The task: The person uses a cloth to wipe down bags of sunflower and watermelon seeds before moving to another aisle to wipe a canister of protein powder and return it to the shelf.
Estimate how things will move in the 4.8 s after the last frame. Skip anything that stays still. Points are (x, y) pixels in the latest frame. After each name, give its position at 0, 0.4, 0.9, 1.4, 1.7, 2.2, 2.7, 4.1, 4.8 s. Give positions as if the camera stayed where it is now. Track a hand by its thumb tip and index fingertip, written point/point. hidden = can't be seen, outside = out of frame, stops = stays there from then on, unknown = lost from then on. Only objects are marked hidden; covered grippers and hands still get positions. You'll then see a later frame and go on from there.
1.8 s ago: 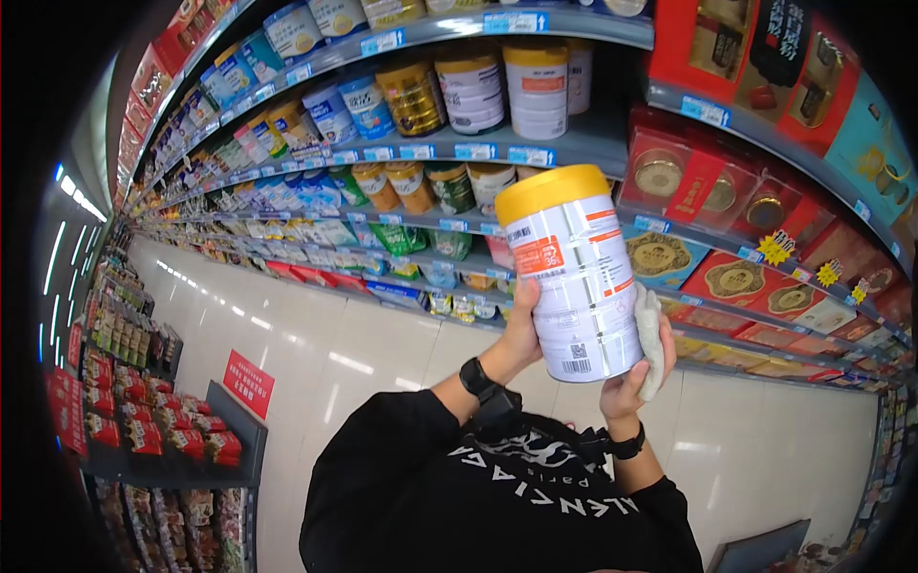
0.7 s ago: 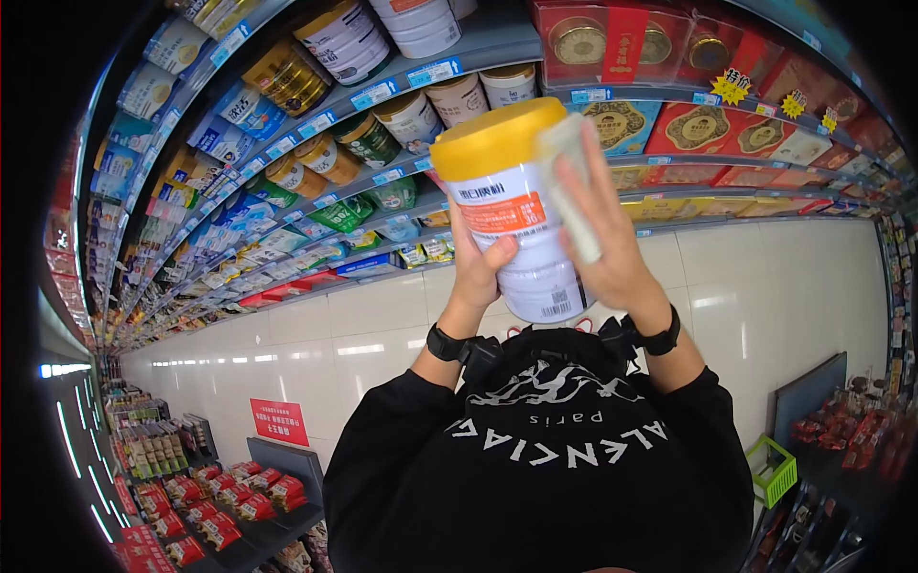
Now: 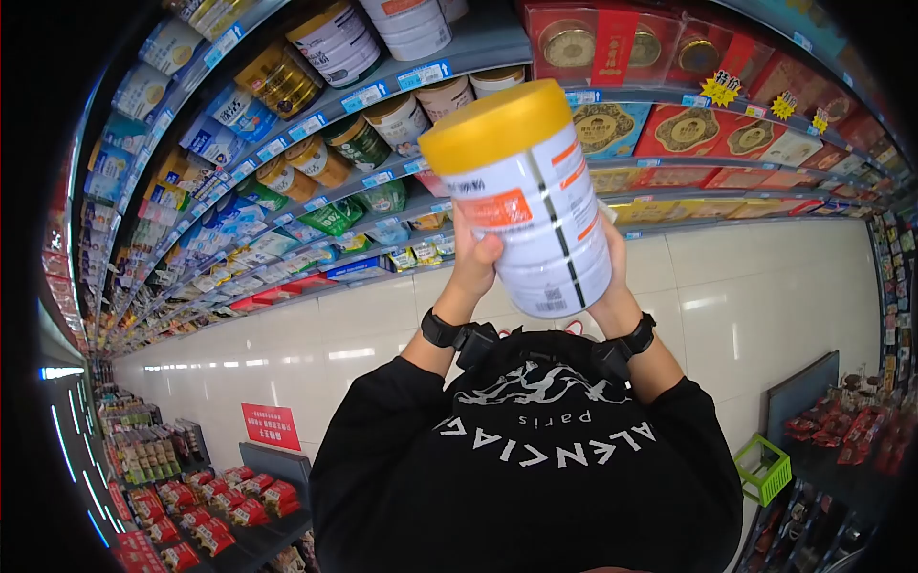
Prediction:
white and orange canister with yellow lid: (525, 201) (552, 165) (566, 205) (540, 196) (536, 159) (497, 164) (530, 201) (494, 177) (487, 198)
pale wiping cloth: (607, 213) (641, 176) (621, 187) (604, 197) (609, 177) (563, 208) hidden (582, 200) (562, 181)
left hand: (491, 240)/(476, 172) (527, 190)/(478, 143) (559, 265)/(510, 159) (534, 245)/(475, 160) (556, 223)/(465, 124) (538, 222)/(450, 143) (508, 282)/(465, 168) (435, 225)/(431, 170) (439, 254)/(468, 208)
right hand: (598, 203)/(559, 191) (646, 175)/(611, 144) (612, 204)/(574, 192) (590, 188)/(556, 178) (597, 170)/(574, 151) (546, 240)/(570, 170) (576, 215)/(544, 209) (564, 199)/(523, 185) (543, 192)/(512, 182)

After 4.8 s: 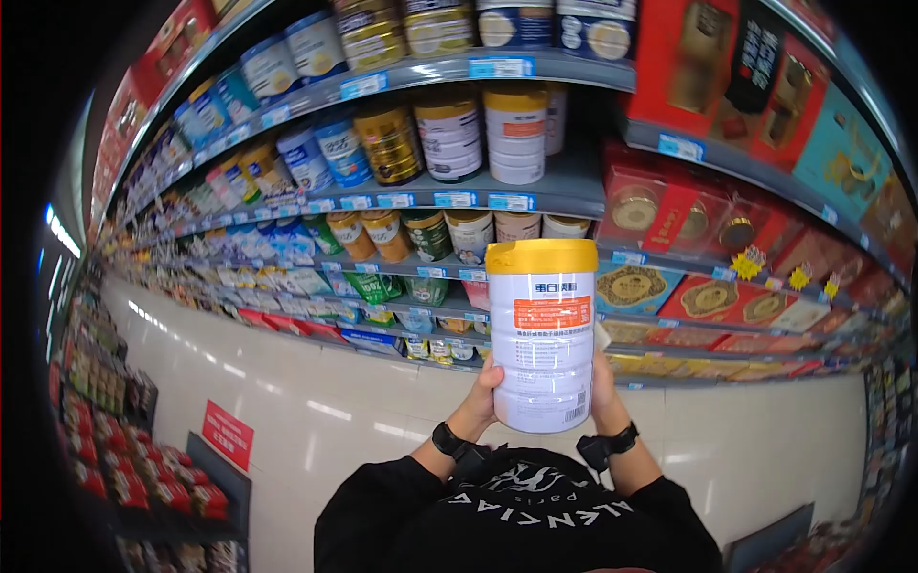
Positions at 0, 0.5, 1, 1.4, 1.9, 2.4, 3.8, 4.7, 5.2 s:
white and orange canister with yellow lid: (542, 335) (542, 307) (545, 339) (529, 325) (510, 323) (501, 286) (599, 151) (587, 143) (587, 144)
pale wiping cloth: (602, 337) (612, 341) (590, 304) (583, 312) (517, 344) (525, 347) (608, 196) (597, 183) (555, 186)
left hand: (497, 371)/(523, 338) (499, 342)/(521, 316) (510, 372)/(521, 322) (528, 384)/(491, 303) (513, 384)/(463, 307) (490, 350)/(455, 271) (585, 177)/(553, 126) (562, 166)/(557, 147) (517, 125)/(500, 97)
right hand: (586, 343)/(562, 326) (610, 372)/(604, 329) (566, 339)/(576, 290) (565, 345)/(578, 294) (514, 378)/(507, 350) (502, 351)/(534, 308) (586, 193)/(606, 169) (584, 175)/(608, 152) (546, 185)/(554, 167)

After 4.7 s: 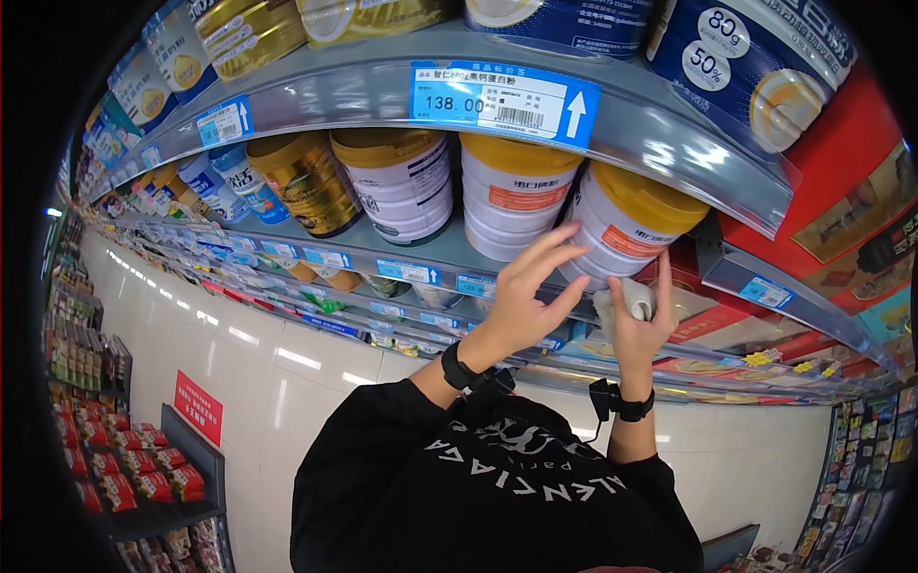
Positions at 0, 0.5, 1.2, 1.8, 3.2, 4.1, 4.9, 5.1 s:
white and orange canister with yellow lid: (514, 196) (520, 195) (528, 199) (507, 269) (425, 391) (437, 498) (388, 485) (383, 480)
pale wiping cloth: (628, 302) (563, 325) (551, 308) hidden (532, 421) (532, 531) (475, 515) (454, 521)
left hand: (583, 283)/(583, 248) (519, 210)/(489, 151) (529, 268)/(485, 234) (501, 300)/(406, 220) (409, 480)/(421, 431) outside/(396, 490) (355, 568)/(345, 487) (347, 542)/(346, 459)
right hand: (612, 280)/(659, 251) (549, 311)/(569, 291) (508, 298)/(567, 237) (512, 318)/(554, 272) (520, 435)/(523, 394) (524, 536)/(511, 503) (468, 518)/(453, 496) (449, 523)/(418, 506)

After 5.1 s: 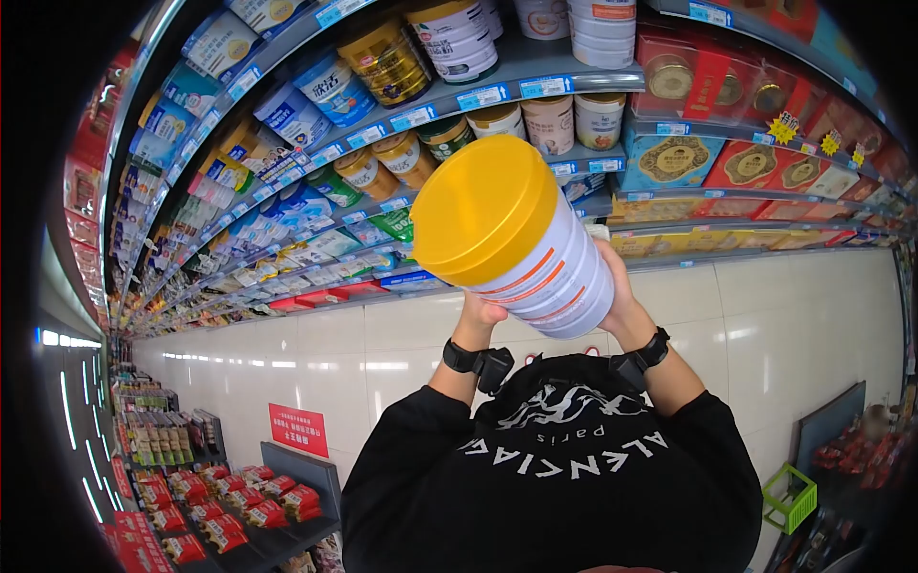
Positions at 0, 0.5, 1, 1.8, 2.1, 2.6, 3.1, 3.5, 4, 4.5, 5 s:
white and orange canister with yellow lid: (516, 239) (479, 221) (477, 218) (489, 226) (490, 233) (476, 236) (492, 260) (498, 258) (539, 253) (539, 271) (481, 269)
pale wiping cloth: (598, 233) (568, 220) (549, 259) (594, 220) (577, 232) (577, 236) (576, 231) (600, 260) (614, 260) (569, 293) (578, 237)
left hand: (496, 308)/(475, 229) (483, 274)/(445, 217) (487, 260)/(451, 212) (527, 289)/(464, 228) (539, 297)/(476, 232) (501, 300)/(448, 242) (504, 343)/(487, 262) (527, 339)/(494, 258) (556, 332)/(492, 231) (561, 320)/(503, 235) (539, 342)/(516, 294)
right hand: (594, 238)/(559, 235) (565, 235)/(555, 202) (550, 294)/(523, 265) (604, 230)/(586, 201) (569, 260)/(562, 207) (576, 250)/(566, 218) (574, 251)/(551, 207) (579, 260)/(567, 218) (590, 290)/(601, 226) (561, 306)/(521, 238) (584, 216)/(572, 216)

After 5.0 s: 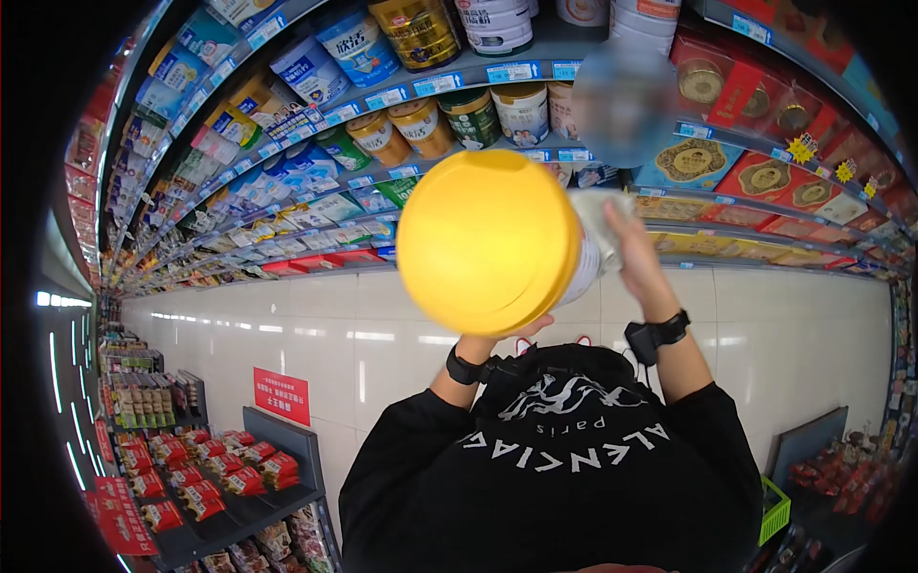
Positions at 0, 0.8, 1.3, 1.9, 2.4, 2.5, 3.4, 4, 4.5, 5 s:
white and orange canister with yellow lid: (499, 244) (516, 269) (514, 235) (545, 187) (607, 114) (615, 91) (589, 15) (578, 14) stops
white and dark canister with gold lid: (496, 24) (496, 24) (496, 24) (496, 24) (496, 24) (496, 24) (496, 24) (496, 24) (505, 6) (527, 38)
pale wiping cloth: (601, 223) (610, 235) (615, 241) hidden hidden hidden (600, 35) (592, 37) (558, 50) hidden
left hand: (548, 325)/(535, 273) (539, 322)/(495, 249) (535, 296)/(486, 227) (538, 231)/(467, 160) (578, 104)/(537, 56) (582, 77)/(543, 32) (588, 15)/outside (501, 8)/outside outside (520, 38)/(465, 8)
right hand: (610, 203)/(596, 201) (581, 237)/(546, 228) (610, 231)/(592, 212) (523, 242)/(547, 204) (577, 107)/(594, 91) (577, 68)/(592, 53) (574, 37)/(595, 13) (574, 37)/(592, 7) (540, 54)/(549, 25) (520, 59)/(544, 16)

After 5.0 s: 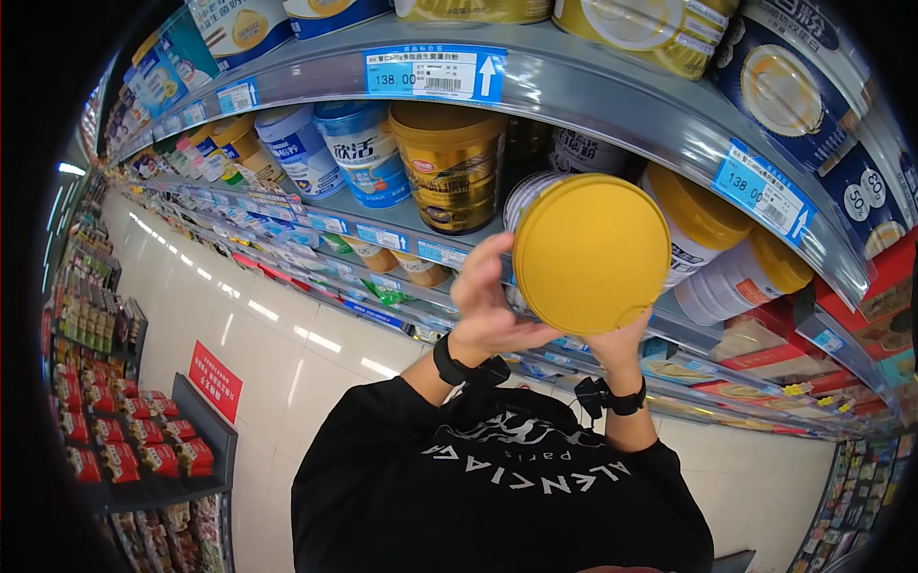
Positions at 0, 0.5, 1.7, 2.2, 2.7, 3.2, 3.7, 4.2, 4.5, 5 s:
white and dark canister with gold lid: (585, 251) (553, 265) (464, 313) (418, 336) (472, 432) (519, 496) (493, 521) (507, 509) (510, 500) (495, 499)
pale wiping cloth: hidden hidden (570, 347) (536, 343) (554, 420) (600, 526) outside (580, 503) (583, 512) (589, 528)
left hand: (577, 314)/(523, 274) (546, 294)/(488, 207) (468, 390)/(467, 315) (394, 413)/(410, 337) (428, 474)/(446, 400) (495, 561)/(477, 486) outside/(470, 531) outside/(476, 538) outside/(497, 531) (483, 568)/(462, 498)
right hand: (561, 315)/(626, 247) (564, 318)/(618, 244) (542, 358)/(562, 309) (523, 353)/(524, 311) (555, 425)/(524, 422) (592, 539)/(589, 494) outside (556, 508)/(534, 483) (564, 511)/(533, 510) (580, 542)/(580, 499)

